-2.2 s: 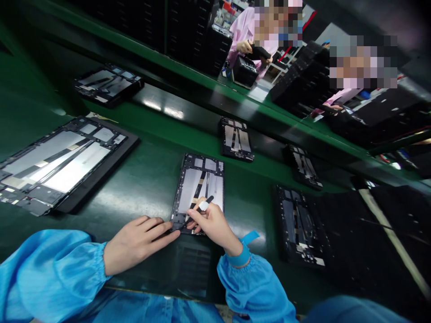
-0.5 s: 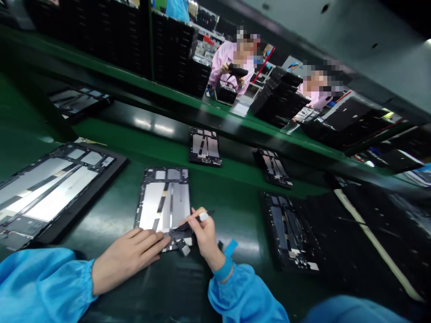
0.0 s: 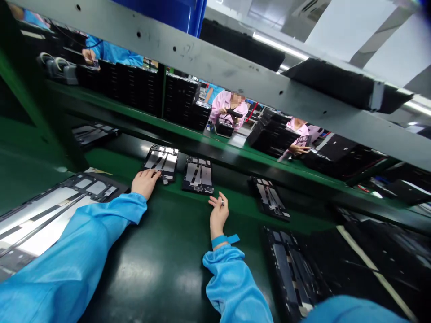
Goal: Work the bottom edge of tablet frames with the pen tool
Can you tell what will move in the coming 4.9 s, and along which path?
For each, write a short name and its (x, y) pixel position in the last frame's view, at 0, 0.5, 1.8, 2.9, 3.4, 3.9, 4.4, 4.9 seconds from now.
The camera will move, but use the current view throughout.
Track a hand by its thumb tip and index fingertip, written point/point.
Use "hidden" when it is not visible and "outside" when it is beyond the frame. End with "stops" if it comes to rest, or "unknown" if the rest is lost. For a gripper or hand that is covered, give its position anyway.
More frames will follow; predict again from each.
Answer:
black tweezers with white tag: (220, 201) (221, 204) (182, 303) (177, 305) (190, 307) (197, 317) (197, 318) (213, 316)
open tablet frame: (160, 163) (96, 154) stops
open tablet frame: (198, 175) (199, 187) (190, 243) stops
left hand: (159, 180)/(165, 175) (179, 193)/(178, 187) (163, 290)/(162, 298) (140, 301)/(163, 293) (143, 299)/(164, 293) (144, 299)/(165, 292) (142, 301)/(160, 296) outside
right hand: (219, 198)/(217, 192) (215, 195)/(218, 193) (168, 294)/(165, 282) (175, 292)/(163, 282) (179, 293)/(172, 279) (183, 303)/(177, 303) (182, 309)/(177, 302) (189, 308)/(187, 308)

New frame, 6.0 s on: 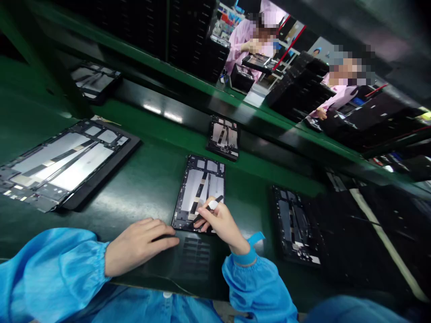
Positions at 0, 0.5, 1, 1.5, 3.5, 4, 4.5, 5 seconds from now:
black tweezers with white tag: (211, 205) (204, 202) (203, 203) (219, 215) (215, 232) (215, 225) (215, 219) (228, 222)
open tablet frame: (201, 193) (201, 193) (201, 193) (201, 193) (229, 137) (219, 130) stops
open tablet frame: (224, 137) (224, 137) (224, 137) (224, 137) (224, 137) (196, 112) (196, 192) (200, 195)
left hand: (164, 241)/(178, 243) (165, 229)/(177, 228) (165, 231)/(179, 228) (163, 228)/(182, 226) (218, 152)/(220, 146) (172, 126)/(172, 123) (170, 187)/(173, 174) (168, 224)/(175, 202)
right hand: (194, 210)/(201, 212) (186, 207)/(194, 210) (185, 207)/(193, 210) (206, 214)/(207, 218) (203, 231)/(199, 215) unknown

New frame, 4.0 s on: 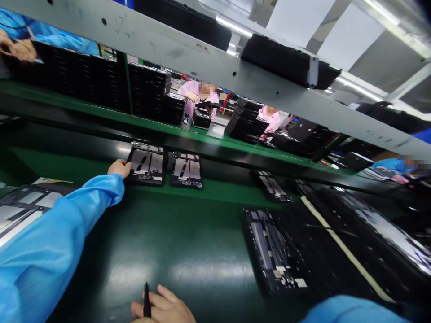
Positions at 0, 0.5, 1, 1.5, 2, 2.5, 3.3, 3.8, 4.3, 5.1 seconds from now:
black tweezers with white tag: (187, 281) (187, 272) (203, 271) (173, 300) (167, 293) (166, 297) (163, 297) (183, 300) (194, 294) (193, 292)
open tablet frame: (147, 164) (155, 245) (167, 245) (168, 240) stops
left hand: (134, 174)/(135, 171) (130, 245)/(136, 226) (127, 299)/(139, 263) (145, 283)/(145, 287) (147, 293)/(148, 296) (132, 306)/(144, 300) (116, 314)/(145, 300) (125, 310)/(148, 297) (118, 311)/(146, 298) outside

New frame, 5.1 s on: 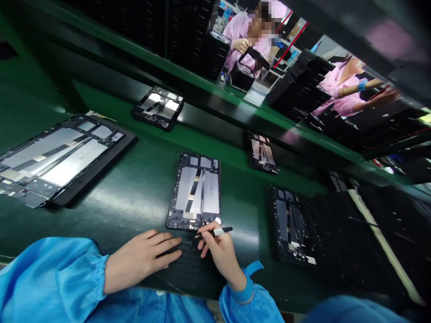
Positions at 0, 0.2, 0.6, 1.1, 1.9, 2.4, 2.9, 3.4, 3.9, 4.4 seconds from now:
black tweezers with white tag: (216, 232) (207, 234) (203, 236) (200, 200) (198, 201) (212, 212) (214, 211) (230, 212) (222, 166) (233, 155)
open tablet frame: (196, 191) (196, 191) (196, 191) (196, 191) (196, 191) (196, 191) (196, 191) (196, 191) (177, 134) (147, 98)
open tablet frame: (261, 152) (261, 152) (261, 152) (261, 152) (261, 152) (261, 152) (261, 152) (261, 152) (261, 152) (218, 132)
left hand: (173, 260)/(182, 253) (167, 266)/(177, 256) (170, 266)/(179, 256) (163, 231)/(172, 228) (157, 231)/(175, 227) (160, 229)/(175, 227) (156, 227)/(178, 225) (159, 227)/(181, 224) (171, 159)/(177, 153) (201, 149)/(200, 142)
right hand: (200, 229)/(198, 233) (191, 236)/(194, 238) (191, 235)/(193, 240) (182, 205)/(191, 206) (182, 205)/(190, 208) (198, 213)/(201, 218) (198, 210)/(202, 216) (219, 204)/(219, 213) (218, 156)/(216, 152) (234, 151)/(236, 149)

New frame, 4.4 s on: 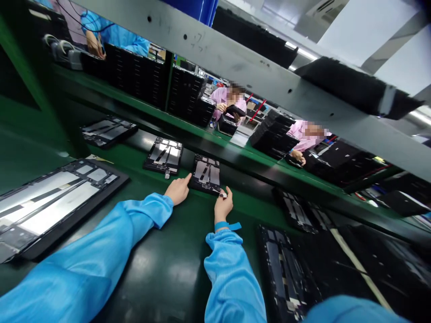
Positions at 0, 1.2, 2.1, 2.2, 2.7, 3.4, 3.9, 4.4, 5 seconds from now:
black tweezers with white tag: (223, 194) (180, 305) (173, 306) (173, 305) (190, 314) (206, 315) (202, 317) outside (192, 310)
open tablet frame: (207, 174) (185, 262) (185, 243) stops
left hand: (193, 188)/(192, 181) (157, 287)/(159, 291) (135, 302)/(160, 294) (131, 302)/(159, 294) (133, 300)/(160, 296) (136, 300)/(159, 296) (136, 299)/(159, 296) (135, 303)/(154, 298) outside
right hand: (223, 190)/(226, 187) (166, 293)/(164, 277) (171, 298)/(164, 272) (171, 298)/(164, 271) (176, 296)/(172, 277) (190, 299)/(187, 306) (186, 301)/(181, 303) (169, 319)/(162, 315) (173, 306)/(173, 312)

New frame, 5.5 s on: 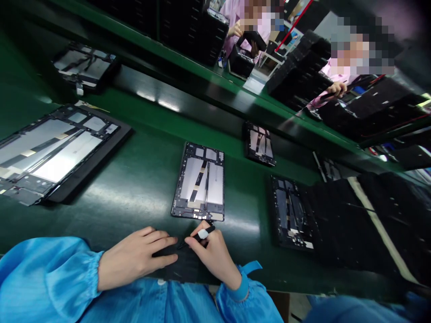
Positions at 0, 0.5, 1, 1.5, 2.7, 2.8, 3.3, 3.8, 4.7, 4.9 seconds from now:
black tweezers with white tag: (202, 234) (214, 198) (202, 189) (201, 190) (217, 202) (216, 202) (213, 189) (243, 154) (231, 222) (236, 223)
open tablet frame: (200, 181) (200, 181) (200, 181) (200, 181) (200, 181) (200, 181) (184, 173) (170, 96) (159, 91) (159, 91)
open tablet frame: (259, 144) (259, 144) (259, 144) (259, 144) (259, 144) (259, 144) (259, 144) (259, 144) (208, 188) (210, 188)
left hand: (167, 257)/(178, 256) (170, 230)/(179, 227) (167, 219)/(176, 218) (165, 219)/(177, 216) (163, 216)/(182, 212) (165, 215)/(186, 213) (169, 213)/(176, 202) (172, 123)/(175, 115) (167, 220)/(176, 197) (176, 216)/(177, 196)
right hand: (186, 237)/(190, 240) (200, 199)/(206, 203) (183, 195)/(192, 197) (182, 194)/(191, 197) (201, 202)/(205, 205) (201, 201)/(205, 206) (205, 182)/(201, 185) (243, 150)/(243, 146) (215, 230)/(224, 206) (218, 220)/(225, 202)

